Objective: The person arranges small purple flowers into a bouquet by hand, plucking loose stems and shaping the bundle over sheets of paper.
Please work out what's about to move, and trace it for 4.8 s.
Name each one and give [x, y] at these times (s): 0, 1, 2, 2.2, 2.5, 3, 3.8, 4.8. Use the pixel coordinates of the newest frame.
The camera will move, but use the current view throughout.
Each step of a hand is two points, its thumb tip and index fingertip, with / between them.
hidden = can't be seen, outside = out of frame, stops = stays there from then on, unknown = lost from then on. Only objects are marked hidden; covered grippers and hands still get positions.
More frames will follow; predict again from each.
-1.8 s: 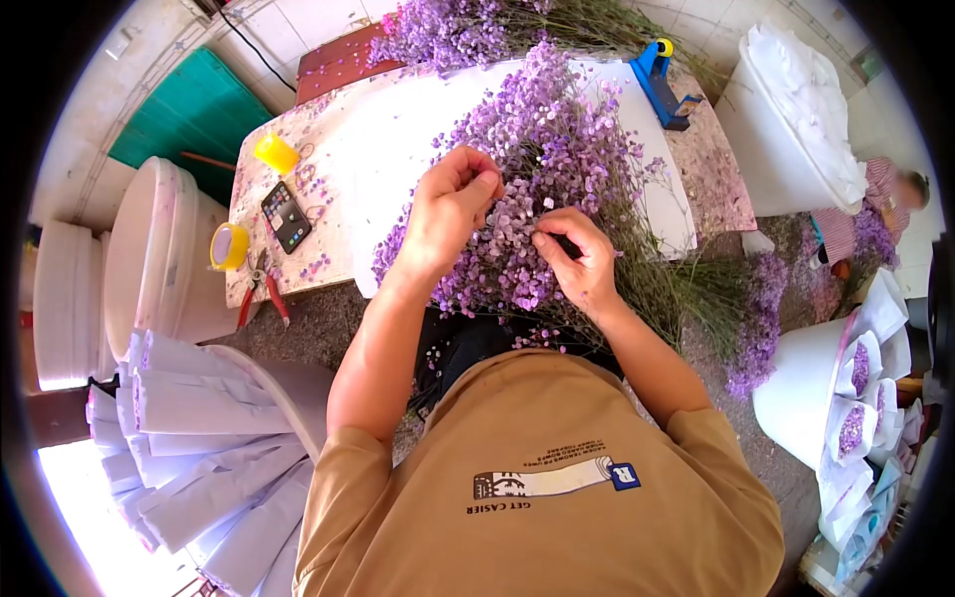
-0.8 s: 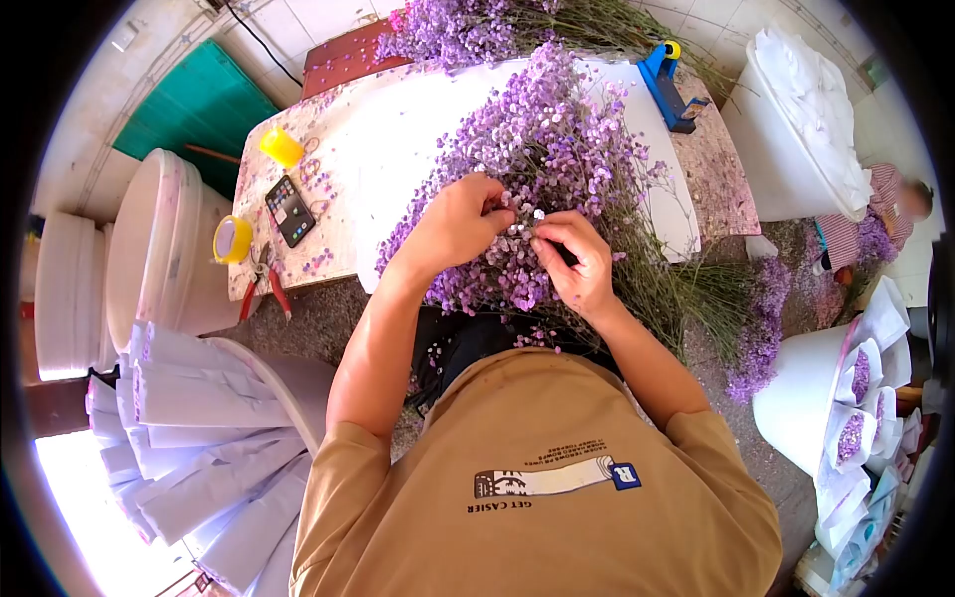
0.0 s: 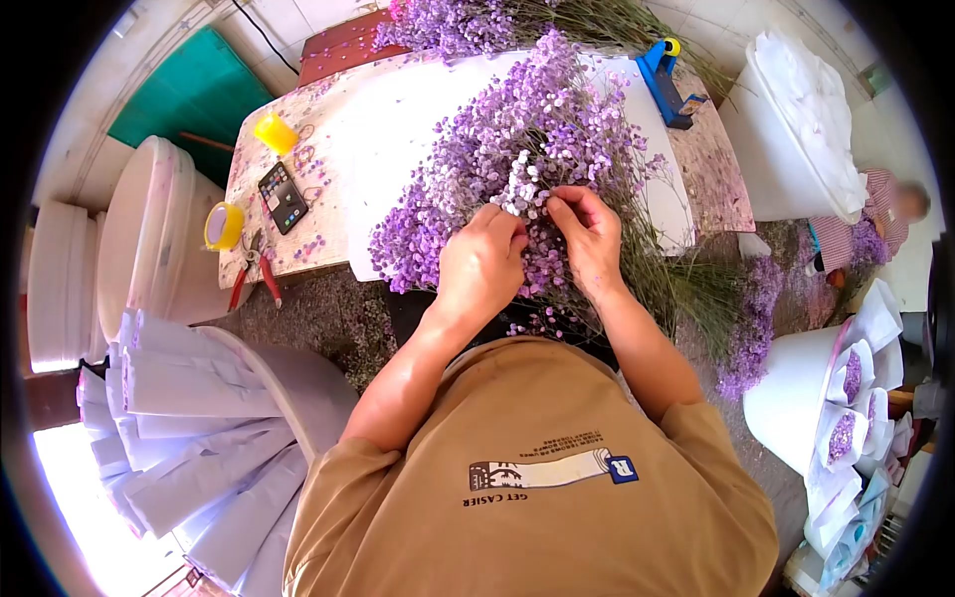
bouquet of small purple flowers: [527, 176] [517, 178] [498, 189] [502, 188] [485, 193] [508, 184] [524, 167] [527, 162]
left hand: [522, 235]/[517, 225] [449, 250]/[458, 251] [479, 289]/[469, 288] [480, 292]/[471, 286] [482, 285]/[474, 276] [485, 285]/[477, 272] [526, 208]/[520, 203] [547, 216]/[552, 209]
right hand: [551, 201]/[548, 193] [560, 197]/[564, 170] [504, 161]/[512, 150] [522, 155]/[531, 136] [535, 197]/[532, 176] [537, 172]/[543, 157] [553, 185]/[563, 152] [571, 218]/[579, 213]

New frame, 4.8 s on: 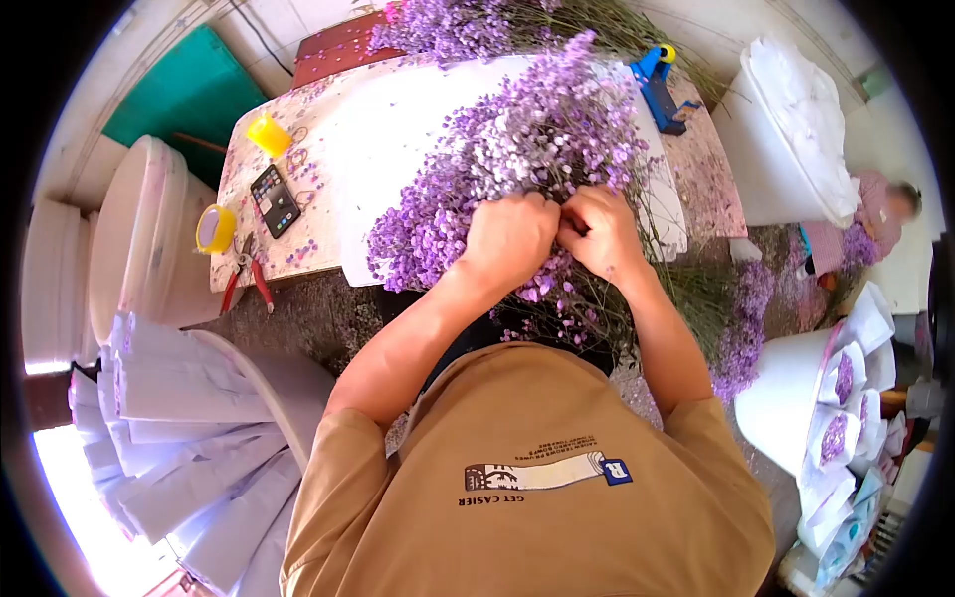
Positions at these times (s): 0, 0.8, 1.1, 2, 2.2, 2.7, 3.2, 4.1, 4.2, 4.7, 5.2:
bouquet of small purple flowers: [522, 169] [524, 171] [517, 172] [507, 188] [501, 180] [506, 189] [518, 180] [516, 183] [517, 181] stops
left hand: [542, 223]/[547, 216] [546, 225]/[544, 226] [547, 233]/[546, 232] [325, 180]/[344, 186] [453, 197]/[462, 192] [447, 241]/[444, 236] [489, 211]/[481, 200] [483, 242]/[475, 222] [478, 232]/[472, 218] [466, 220]/[463, 213] [472, 213]/[465, 213]
right hand: [565, 226]/[573, 221] [569, 238]/[570, 229] [574, 233]/[575, 229] [510, 221]/[489, 204] [495, 224]/[475, 209] [522, 185]/[508, 138] [528, 199]/[511, 161] [507, 230]/[493, 198] [505, 231]/[494, 200] [497, 228]/[495, 210] [496, 224]/[496, 217]

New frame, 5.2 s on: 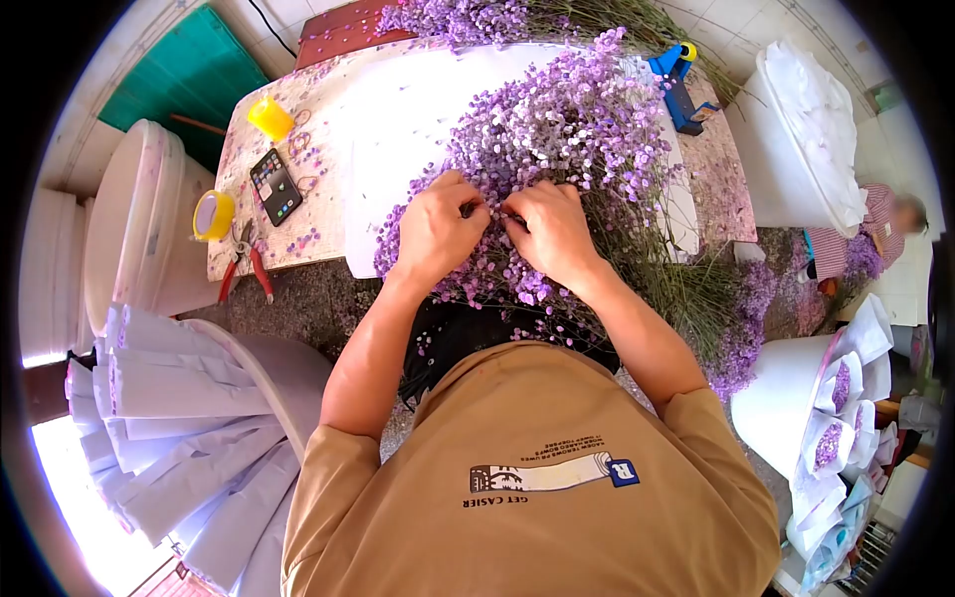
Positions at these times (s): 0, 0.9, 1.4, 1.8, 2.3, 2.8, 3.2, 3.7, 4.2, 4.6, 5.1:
left hand: [488, 209]/[480, 207] [481, 186]/[485, 169] [428, 150]/[434, 147] [470, 141]/[477, 141] [445, 117]/[452, 116] [465, 196]/[464, 186] [468, 150]/[465, 156] [475, 209]/[461, 202] [434, 199]/[447, 198] [475, 222]/[467, 216] [418, 362]/[414, 330]
right hand: [512, 221]/[513, 213] [518, 213]/[517, 143] [528, 195]/[541, 115] [526, 189]/[541, 110] [523, 196]/[537, 120] [526, 198]/[530, 127] [501, 209]/[505, 188] [509, 196]/[510, 181] [503, 219]/[505, 179] [510, 236]/[510, 199] [610, 157]/[667, 85]

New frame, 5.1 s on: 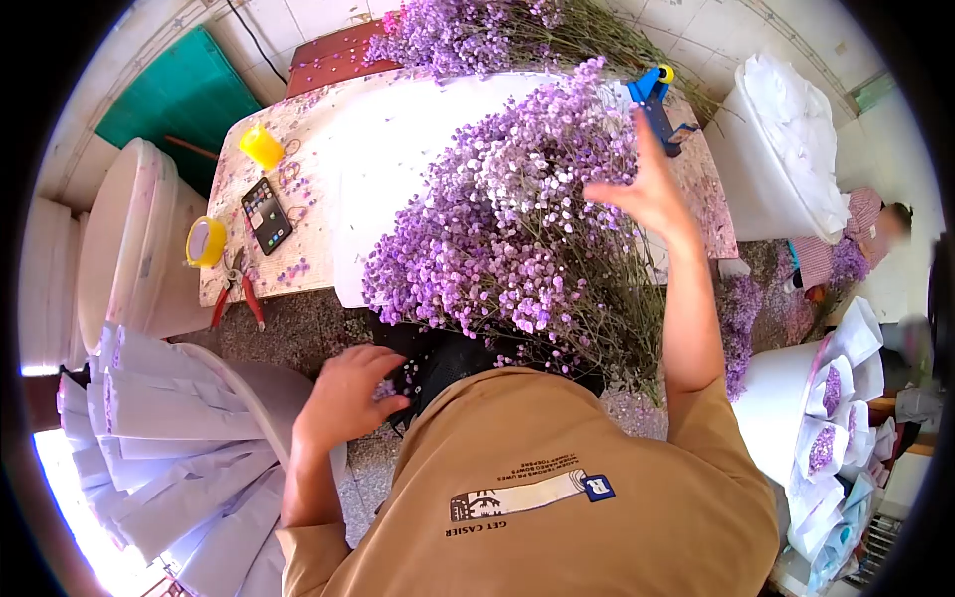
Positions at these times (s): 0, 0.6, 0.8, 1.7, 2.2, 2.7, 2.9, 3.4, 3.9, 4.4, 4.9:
bouquet of small purple flowers: [515, 216] [537, 206] [533, 209] [545, 202] [549, 201] [548, 203] [547, 205] stops
left hand: [405, 389]/[401, 358] [553, 239]/[532, 231] [539, 191]/[535, 184] [525, 106]/[531, 114] [520, 98]/[528, 107] [552, 122]/[550, 124] [522, 105]/[524, 111] [546, 140]/[540, 129] [477, 101]/[479, 114] [519, 171]/[509, 164] [518, 143]/[520, 153]
right hand: [586, 187]/[642, 111] [634, 139]/[642, 123] [624, 139]/[631, 122] [617, 145]/[624, 126] stops

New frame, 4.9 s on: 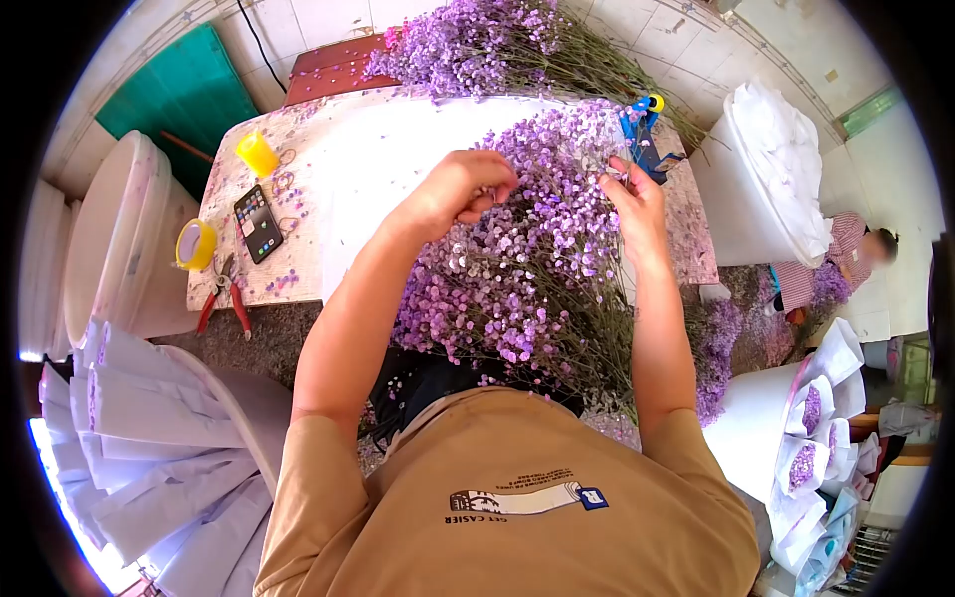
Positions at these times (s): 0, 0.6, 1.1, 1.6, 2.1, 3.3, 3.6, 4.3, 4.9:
bouquet of small purple flowers: [528, 231] [530, 232] [531, 228] [531, 229] [527, 231] [586, 260] [585, 299] [554, 336] [556, 337]
left hand: [511, 171]/[512, 180] [521, 222]/[520, 218] [519, 163]/[517, 163] [513, 186]/[512, 181] [514, 176]/[515, 172] [567, 370]/[551, 293] [581, 394]/[585, 335] [502, 402]/[492, 386] [535, 323]/[536, 318]
right hand: [603, 175]/[611, 158] [612, 178]/[618, 161] [616, 175]/[625, 158] [612, 176]/[619, 159] [603, 179]/[612, 159] [644, 304]/[651, 239] [616, 361]/[620, 310] [579, 378]/[597, 333] [571, 378]/[594, 327]

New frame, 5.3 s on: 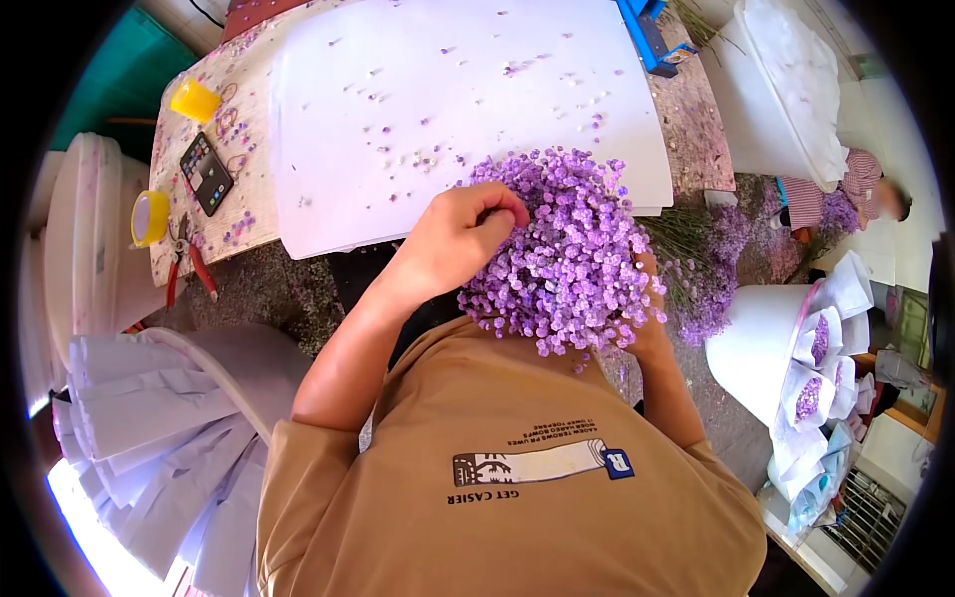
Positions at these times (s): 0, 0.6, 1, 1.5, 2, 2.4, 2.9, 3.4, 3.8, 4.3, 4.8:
bouquet of small purple flowers: [558, 251] [562, 251] [558, 255] [560, 256] [557, 254] [558, 257] [584, 235] [590, 233] [599, 231] [666, 214] [485, 130]
left hand: [507, 221]/[517, 223] [520, 205]/[521, 209] [557, 186]/[567, 190] [564, 187]/[567, 183] [546, 187]/[558, 186] [574, 201]/[576, 187] [448, 249]/[441, 238] [609, 298]/[617, 280] [467, 255]/[456, 267] [604, 319]/[622, 267] [508, 283]/[464, 194]
right hand: [581, 300]/[618, 230] [578, 305]/[612, 229] [577, 301]/[608, 230] [579, 303]/[611, 224] [578, 296]/[607, 234] [576, 301]/[608, 229] [626, 280]/[661, 221] [627, 276]/[661, 220] [650, 267]/[680, 223] [698, 260]/[736, 226] [533, 266]/[577, 118]

